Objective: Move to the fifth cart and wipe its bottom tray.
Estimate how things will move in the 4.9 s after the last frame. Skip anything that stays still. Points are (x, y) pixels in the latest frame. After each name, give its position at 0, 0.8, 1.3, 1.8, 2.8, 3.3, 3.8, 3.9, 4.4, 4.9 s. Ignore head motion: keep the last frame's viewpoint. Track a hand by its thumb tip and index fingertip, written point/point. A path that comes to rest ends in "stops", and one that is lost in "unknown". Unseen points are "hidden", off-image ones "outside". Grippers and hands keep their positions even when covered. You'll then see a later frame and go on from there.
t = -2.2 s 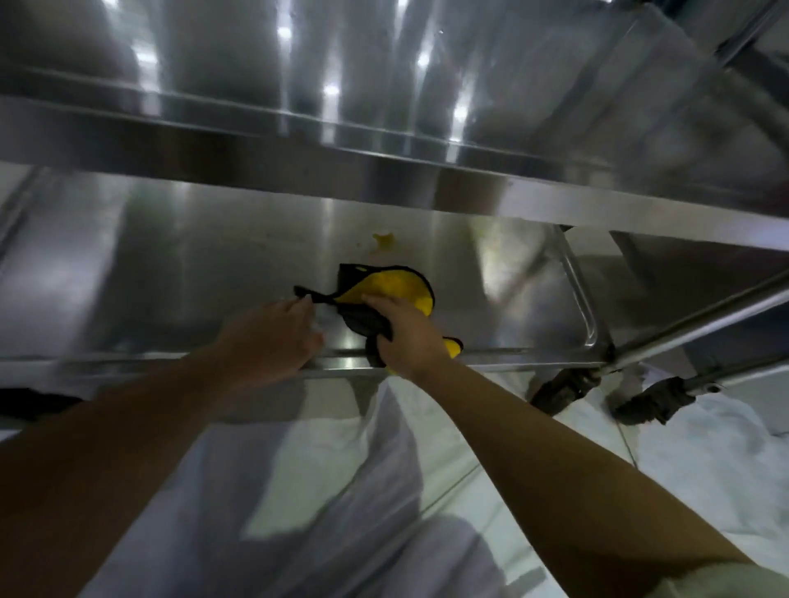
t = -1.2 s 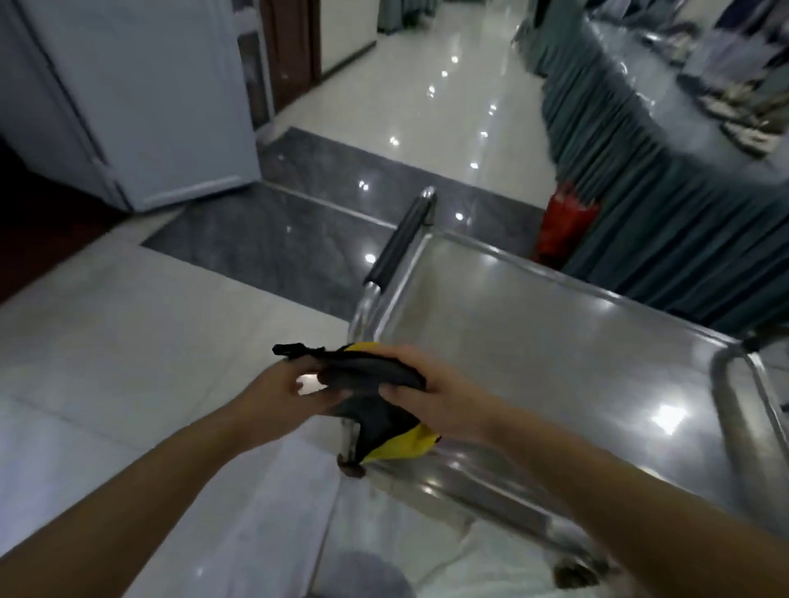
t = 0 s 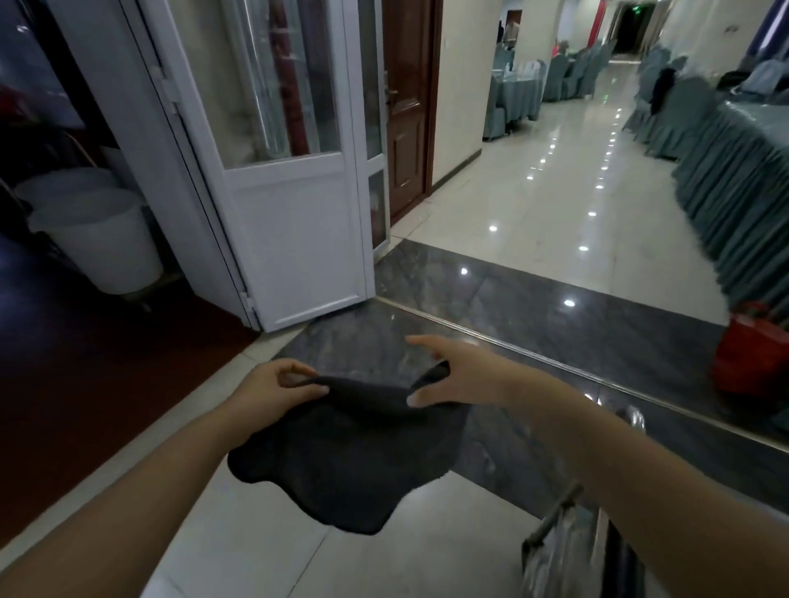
dark grey and yellow cloth: (351, 446) (410, 312) (503, 253) (556, 246) outside outside outside outside outside outside
left hand: (332, 391)/(323, 380) (383, 351)/(388, 356) (481, 265)/(481, 264) (551, 216)/(557, 217) outside outside outside outside outside outside
right hand: (409, 399)/(404, 337) (413, 256)/(421, 257) (515, 204)/(529, 214) (601, 251)/(617, 245) outside outside outside outside outside outside

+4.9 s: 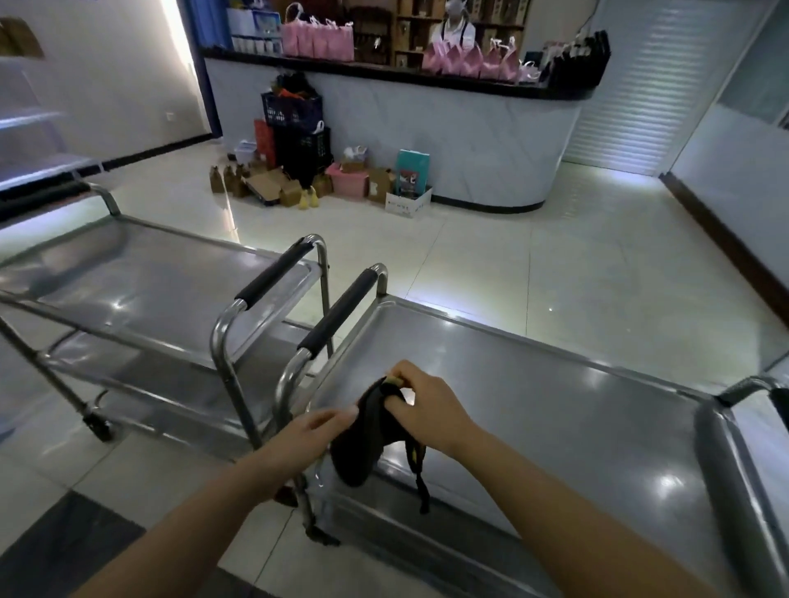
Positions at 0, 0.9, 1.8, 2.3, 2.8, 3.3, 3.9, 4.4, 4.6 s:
dark grey and yellow cloth: (370, 429) (377, 571) (408, 571) (409, 561) (449, 549) (428, 551) (378, 520) (368, 521) (355, 496)
left hand: (358, 411)/(363, 417) (357, 564)/(360, 562) (399, 545)/(397, 547) (383, 537)/(375, 515) (389, 545)/(376, 516) (377, 539)/(345, 501) (347, 517)/(336, 509) (344, 518)/(325, 502) (345, 518)/(327, 499)
right hand: (384, 393)/(384, 390) (406, 579)/(407, 569) (430, 557)/(431, 561) (395, 571)/(397, 544) (432, 547)/(447, 524) (417, 555)/(422, 532) (360, 520)/(363, 501) (361, 528)/(354, 510) (344, 501)/(338, 484)

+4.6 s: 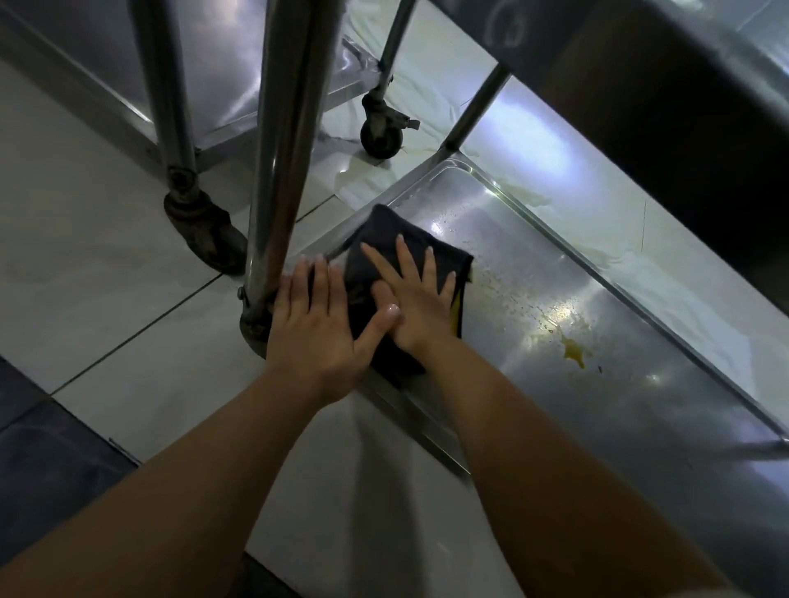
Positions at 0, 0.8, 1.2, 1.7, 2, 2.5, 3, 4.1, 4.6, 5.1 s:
dark grey and yellow cloth: (404, 281) (521, 373) (457, 275) (562, 426) (539, 437) (630, 463) (671, 542) (686, 551) (647, 472) outside
left hand: (389, 309)/(333, 255) (452, 345)/(413, 290) (437, 332)/(398, 282) (453, 354)/(434, 308) (454, 373)/(447, 334) (514, 415)/(467, 351) (566, 481)/(525, 416) (537, 448)/(518, 397) (557, 477)/(532, 426) (612, 495)/(588, 428)
right hand: (374, 280)/(366, 242) (493, 369)/(506, 326) (417, 276)/(426, 240) (525, 408)/(549, 373) (496, 438)/(513, 386) (593, 438)/(614, 411) (627, 524)/(649, 480) (642, 534)/(667, 494) (619, 460)/(624, 422) outside/(748, 568)

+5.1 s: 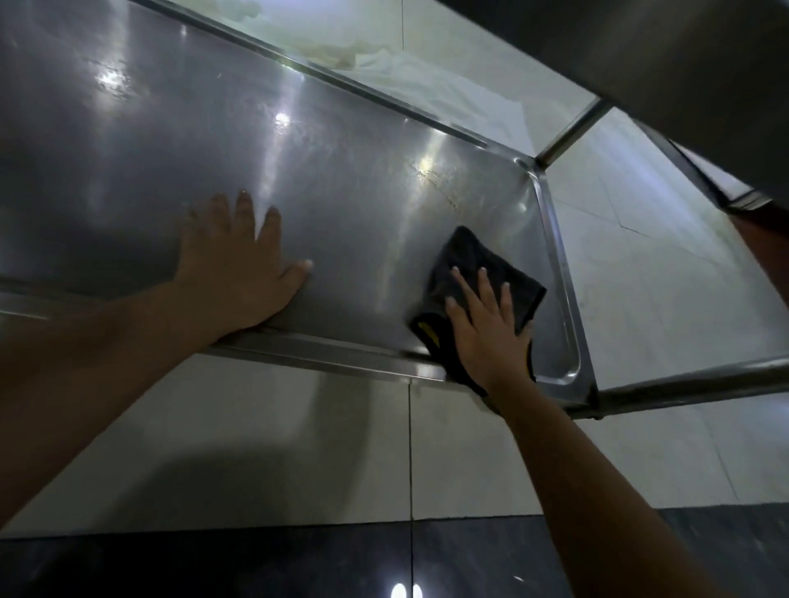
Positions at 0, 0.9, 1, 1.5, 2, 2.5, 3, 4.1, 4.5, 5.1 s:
dark grey and yellow cloth: (478, 308) (458, 199) (504, 226) (429, 302) (446, 301) (204, 238) (3, 171) (127, 244) (202, 277) outside
left hand: (304, 261)/(268, 208) (314, 264)/(275, 215) (317, 261)/(276, 218) (317, 273)/(284, 214) (160, 282)/(161, 224) outside outside outside (74, 258)/(43, 205) outside
right hand: (449, 302)/(459, 267) (423, 192)/(438, 169) (472, 213)/(488, 195) (385, 311)/(404, 263) (397, 274)/(435, 255) (151, 266)/(161, 200) outside (81, 279)/(85, 217) (138, 367)/(174, 248) outside

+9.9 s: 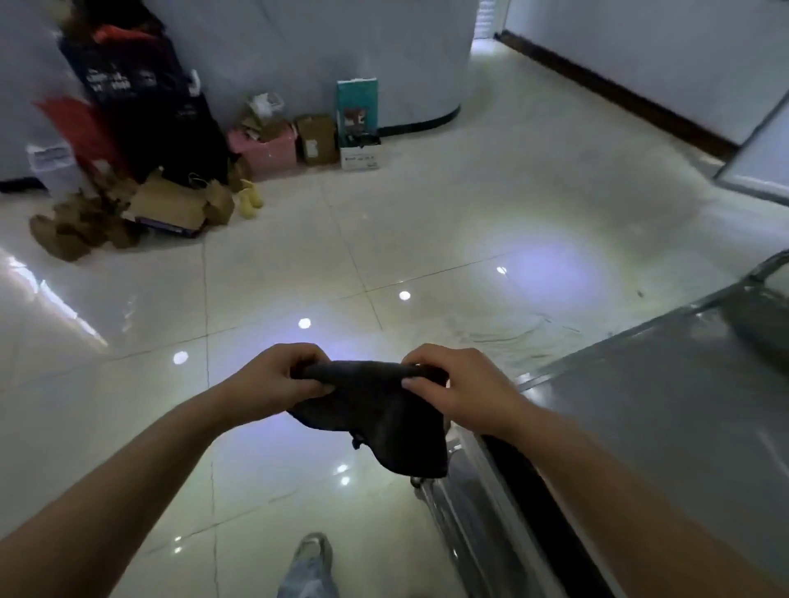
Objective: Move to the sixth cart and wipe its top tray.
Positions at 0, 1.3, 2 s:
dark grey and yellow cloth: (380, 411) (558, 306) (513, 467)
left hand: (325, 388)/(328, 385) (577, 291)/(586, 288) (561, 472)/(604, 503)
right hand: (404, 380)/(401, 374) (569, 342)/(574, 322) (511, 517)/(568, 552)

